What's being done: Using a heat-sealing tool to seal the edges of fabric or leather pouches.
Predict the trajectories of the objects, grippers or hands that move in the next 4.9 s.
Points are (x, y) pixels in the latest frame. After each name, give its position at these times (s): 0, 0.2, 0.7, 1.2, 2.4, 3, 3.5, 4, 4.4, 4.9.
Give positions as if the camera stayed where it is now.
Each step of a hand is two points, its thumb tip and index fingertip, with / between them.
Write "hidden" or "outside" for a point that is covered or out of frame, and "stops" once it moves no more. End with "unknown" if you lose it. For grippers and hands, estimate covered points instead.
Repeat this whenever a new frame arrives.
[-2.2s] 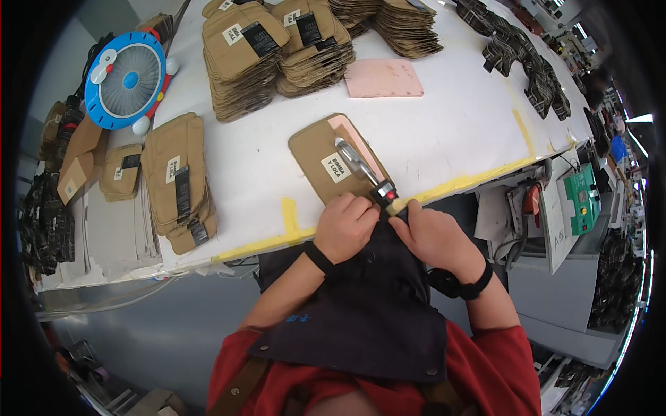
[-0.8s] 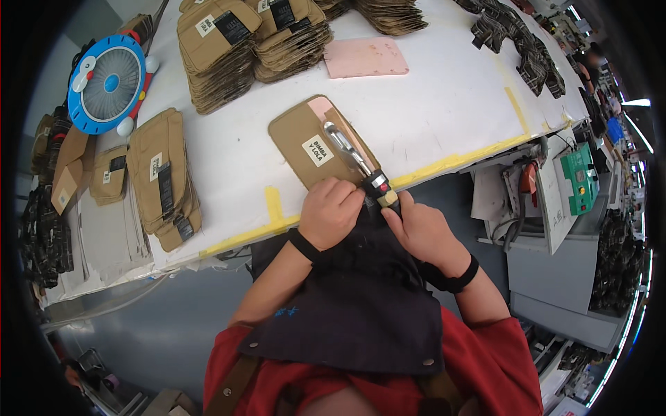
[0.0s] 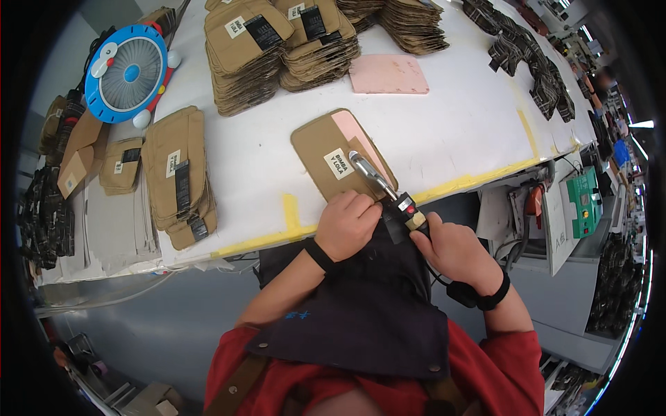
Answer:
heat-sealing iron with black handle: (404, 206) (376, 160) (398, 202) (402, 191) (386, 170) (371, 146) (431, 186) (412, 101) stops
pink insert card: (352, 130) (352, 130) (352, 130) (352, 130) (352, 130) (352, 130) (352, 130) (353, 139) (356, 154) (353, 160)
tan fabric pouch with label: (335, 159) (333, 159) (333, 159) (333, 158) (336, 157) (338, 158) (340, 157) (336, 169) (323, 177) (163, 157)
left hand: (375, 210)/(375, 212) (376, 209)/(374, 213) (375, 212)/(375, 212) (374, 208)/(372, 212) (375, 209)/(372, 211) (372, 210)/(373, 210) (371, 209)/(373, 205) (320, 192)/(317, 170) (297, 183)/(288, 163) (147, 164)/(143, 153)
right hand: (412, 233)/(431, 228) (388, 189)/(410, 189) (406, 228)/(427, 225) (412, 218)/(432, 214) (398, 199)/(419, 197) (387, 174)/(410, 179) (447, 210)/(460, 202) (384, 161)/(382, 146) (363, 163)/(367, 173) (375, 157)/(370, 164)

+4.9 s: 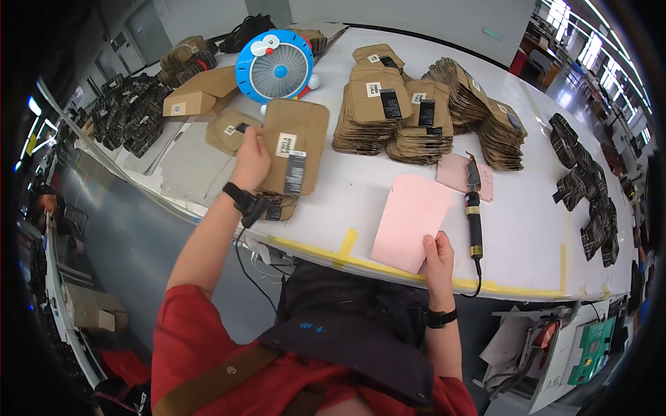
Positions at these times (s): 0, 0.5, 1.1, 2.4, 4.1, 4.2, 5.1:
heat-sealing iron with black handle: (473, 203) (473, 203) (473, 203) (473, 203) (471, 199) (469, 200) (443, 249)
pink insert card: (411, 223) (405, 225) (405, 226) (464, 219) (442, 209) stops
tan fabric pouch with label: (379, 97) (379, 97) (376, 95) (397, 167) (402, 223) (401, 223) (408, 227)
left hand: (260, 144)/(262, 135) (328, 159)/(332, 153) (359, 130)/(361, 115) (380, 211)/(381, 207) (409, 276)/(415, 240) (409, 276)/(416, 243) (413, 281)/(426, 277)
right hand: (428, 235)/(422, 239) (419, 238)/(416, 245) (415, 239)/(413, 244) (469, 235)/(457, 234) (468, 233)/(483, 217) (466, 234)/(481, 218) (443, 274)/(459, 280)

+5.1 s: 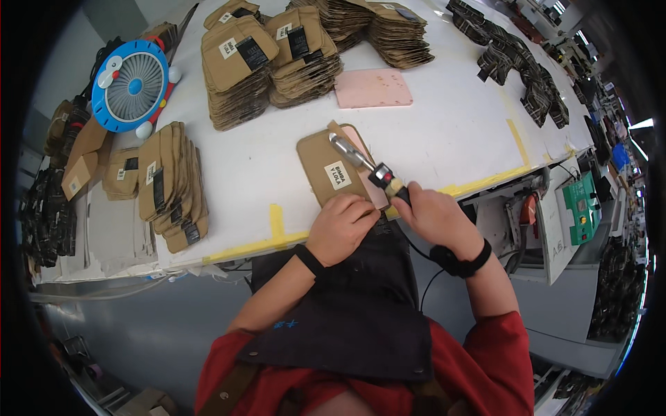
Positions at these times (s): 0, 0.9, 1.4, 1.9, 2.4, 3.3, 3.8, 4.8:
heat-sealing iron with black handle: (382, 177) (386, 177) (370, 159) (377, 200) (388, 226) (380, 216) (360, 157) (387, 218)
left hand: (367, 223)/(378, 214) (363, 225)/(372, 216) (366, 224)/(374, 218) (365, 226)/(367, 224) stops
right hand: (396, 203)/(415, 200) (400, 200)/(420, 196) (380, 189)/(403, 192) (384, 231)/(404, 232) (392, 253)/(411, 252) (382, 243)/(400, 240) (369, 190)/(388, 198) (394, 245)/(415, 246)

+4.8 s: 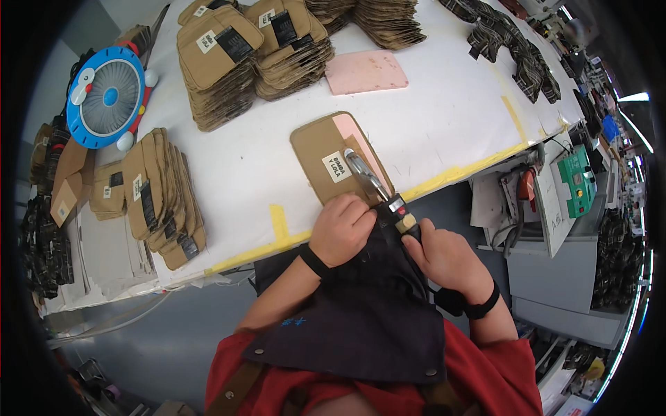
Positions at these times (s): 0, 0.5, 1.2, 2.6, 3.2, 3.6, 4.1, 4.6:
heat-sealing iron with black handle: (394, 208) (393, 203) (378, 173) (401, 196) (379, 128) (378, 101) (386, 105) (386, 105)
pink insert card: (351, 131) (351, 131) (351, 131) (351, 131) (351, 131) (351, 131) (359, 146) (361, 146)
left hand: (370, 217)/(369, 216) (368, 217)/(370, 214) (369, 217)/(369, 214) (367, 215)/(366, 214) (366, 212)/(367, 207) (357, 197)/(347, 176) (315, 178)/(304, 157) (232, 169)/(236, 173)
right hand: (403, 235)/(423, 233) (403, 234)/(423, 232) (393, 204)/(415, 205) (413, 224)/(432, 219) (398, 155)/(415, 154) (382, 142)/(384, 125) (368, 149)/(364, 154) (367, 152)/(363, 157)

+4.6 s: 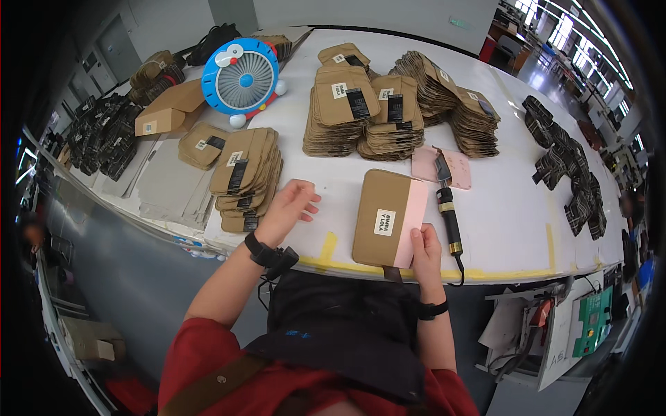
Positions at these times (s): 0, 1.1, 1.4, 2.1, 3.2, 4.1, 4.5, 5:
heat-sealing iron with black handle: (445, 200) (445, 200) (445, 200) (445, 200) (445, 200) (432, 272) (414, 226) (412, 259)
pink insert card: (413, 218) (399, 222) (408, 223) (404, 219) (400, 212) (399, 198) stops
tan fabric pouch with label: (383, 218) (255, 162) stops
tan fabric pouch with label: (346, 97) (341, 93) (350, 111) (360, 224) (379, 230) (377, 215) stops
left hand: (315, 190)/(315, 195) (337, 124)/(338, 110) (347, 141)/(345, 135) (365, 251)/(363, 226) (392, 233)/(379, 201) (390, 268)/(399, 264) stops
right hand: (416, 229)/(412, 232) (413, 231)/(411, 231) (422, 232)/(419, 231) (421, 226)/(422, 225) (405, 225)/(410, 212) (447, 303)/(449, 285) (420, 251)/(434, 256) (412, 283)/(429, 286)

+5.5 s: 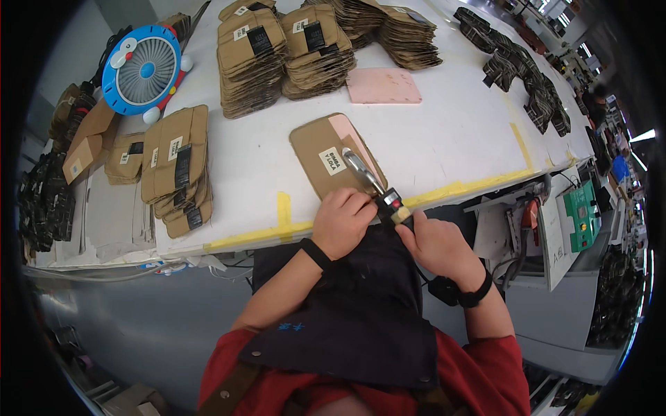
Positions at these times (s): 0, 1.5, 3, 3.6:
heat-sealing iron with black handle: (390, 202) (395, 213) (371, 147) (383, 160)
right hand: (397, 225)/(416, 223) (401, 240)/(417, 237) (385, 171)/(406, 170) (397, 184)/(416, 181)

